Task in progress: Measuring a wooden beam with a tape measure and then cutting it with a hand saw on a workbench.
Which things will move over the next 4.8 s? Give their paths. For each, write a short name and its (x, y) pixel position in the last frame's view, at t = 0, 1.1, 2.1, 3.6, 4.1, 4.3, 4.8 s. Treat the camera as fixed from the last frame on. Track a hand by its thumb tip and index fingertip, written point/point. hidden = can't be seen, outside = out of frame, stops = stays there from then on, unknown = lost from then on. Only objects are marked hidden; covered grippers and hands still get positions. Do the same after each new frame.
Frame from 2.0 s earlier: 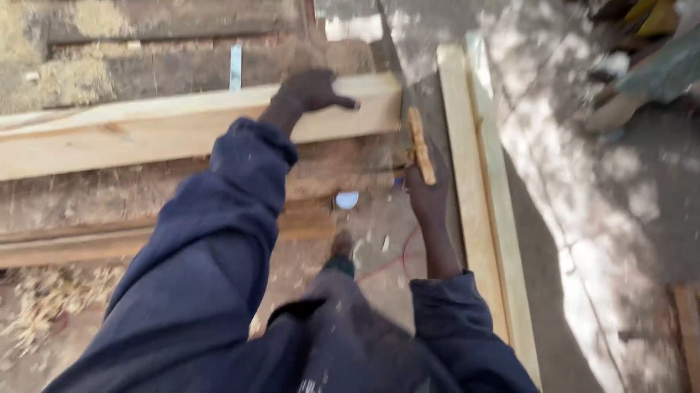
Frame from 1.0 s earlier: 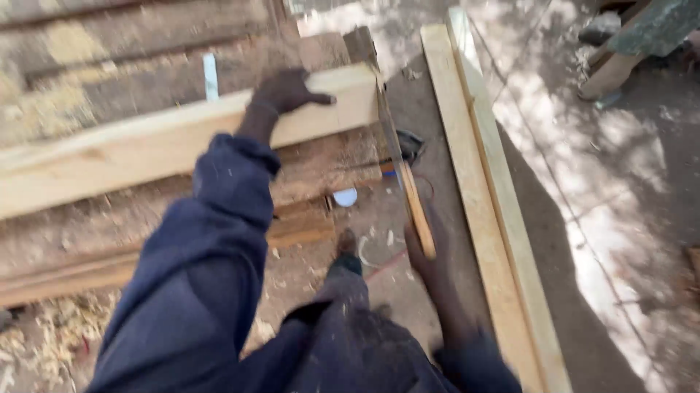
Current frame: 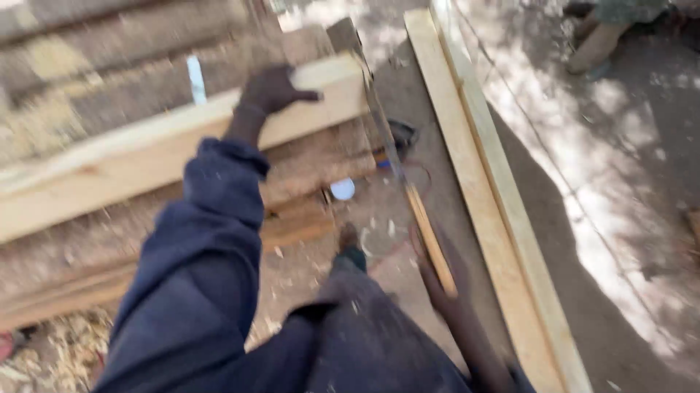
hand saw with wooden handle: (402, 180) (365, 67) (411, 190) (349, 54) (348, 55) (363, 102) (357, 77)
long pale wooden beam: (180, 142) (168, 145) (165, 125) (137, 146) (145, 147) (155, 146) (158, 152)
left hand: (318, 89)/(290, 67) (322, 100)/(290, 65) (315, 72)/(282, 74) (311, 126)/(312, 71) (314, 124)/(291, 69) stops
right hand: (414, 242)/(424, 222) (370, 109)/(377, 84) (423, 260)/(438, 233) (371, 89)/(370, 69) (366, 78)/(367, 60) (389, 152)/(392, 126) (373, 101)/(372, 81)

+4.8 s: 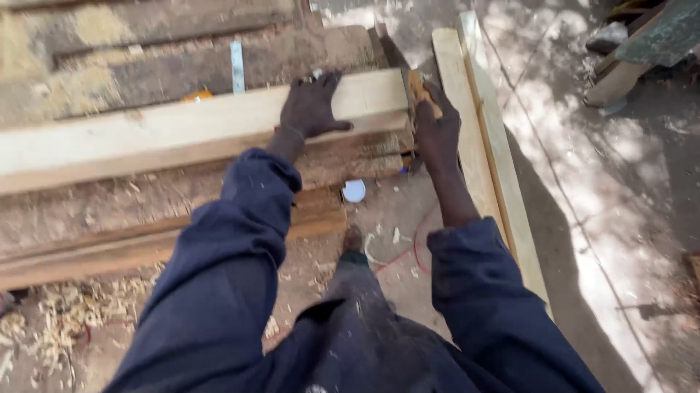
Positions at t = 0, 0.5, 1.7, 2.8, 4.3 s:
hand saw with wooden handle: (409, 79) (424, 131) (431, 178) (435, 223) (403, 77)
long pale wooden beam: (202, 129) (201, 127) (196, 127) (201, 123) (199, 107)
right hand: (423, 103)/(422, 85) (439, 186)/(447, 168) (447, 229)/(450, 205) (457, 293)/(464, 263) (413, 129)/(422, 108)

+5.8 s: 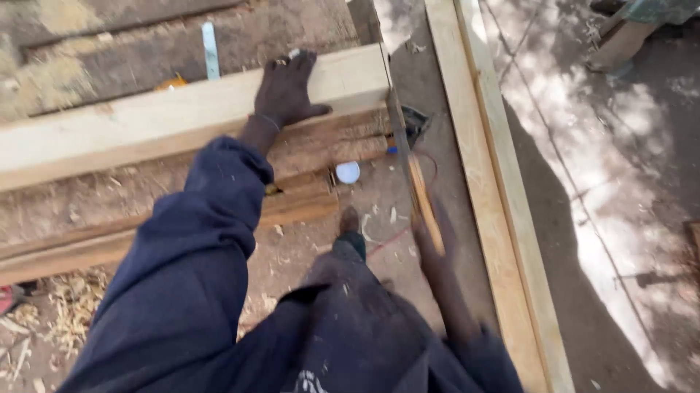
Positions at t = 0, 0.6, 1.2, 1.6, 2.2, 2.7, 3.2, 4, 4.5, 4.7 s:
hand saw with wooden handle: (406, 147) (396, 118) (390, 91) (384, 85) (386, 100) (410, 176) (412, 206) (411, 197) (409, 194) (402, 155)
long pale wooden beam: (195, 118) (183, 116) (193, 114) (189, 116) (207, 116) (204, 104) (194, 113) (187, 96) (183, 107) (189, 110)
left hand: (328, 110)/(312, 52) (328, 112)/(310, 55) (326, 115)/(309, 61) (327, 117)/(309, 61) (323, 116)/(307, 60) (326, 111)/(308, 54) (318, 105)/(306, 47) (312, 83)/(301, 40) (314, 79)/(306, 43) (315, 82)/(305, 45)
right hand: (417, 216)/(424, 187) (410, 187)/(420, 161) (402, 166)/(410, 142) (395, 137)/(401, 115) (393, 149)/(401, 128) (417, 246)/(428, 222) (425, 278)/(435, 249) (429, 281)/(444, 252) (432, 266)/(442, 240) (418, 226)/(426, 202)

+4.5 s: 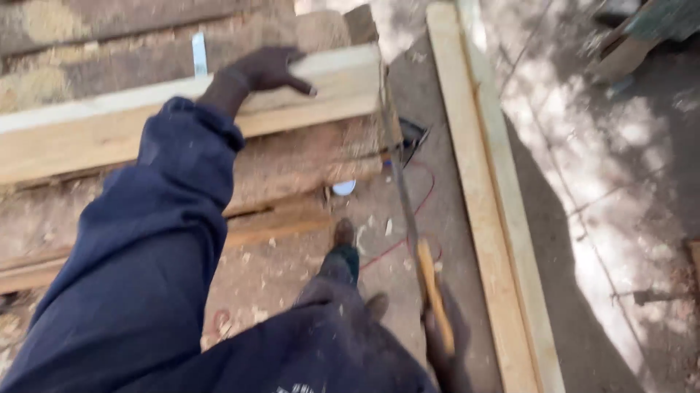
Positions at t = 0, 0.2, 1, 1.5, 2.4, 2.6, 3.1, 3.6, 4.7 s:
hand saw with wooden handle: (409, 218) (403, 178) (390, 100) (393, 133) outside outside outside outside outside
long pale wooden beam: (175, 114) (181, 117) (190, 107) (183, 97) (153, 117) (126, 114) (80, 124) (175, 112) (158, 115)
yellow tape measure: (155, 85) (155, 85) (155, 85) (155, 85) (155, 85) (155, 85) (155, 85) hidden (268, 95)
left hand: (315, 88)/(308, 49) (315, 92)/(307, 51) (316, 92)/(304, 44) (311, 84)/(303, 41) (318, 122)/(305, 67) (320, 121)/(307, 67) (325, 115)/(307, 59) (173, 88)/(168, 90) (288, 100)/(282, 94)
right hand: (430, 291)/(441, 264) (418, 250)/(427, 223) (397, 159)/(405, 134) (401, 199)/(411, 177) (378, 14)/outside outside (287, 44)/(275, 26) (304, 127)/(284, 68) (332, 87)/(334, 87)

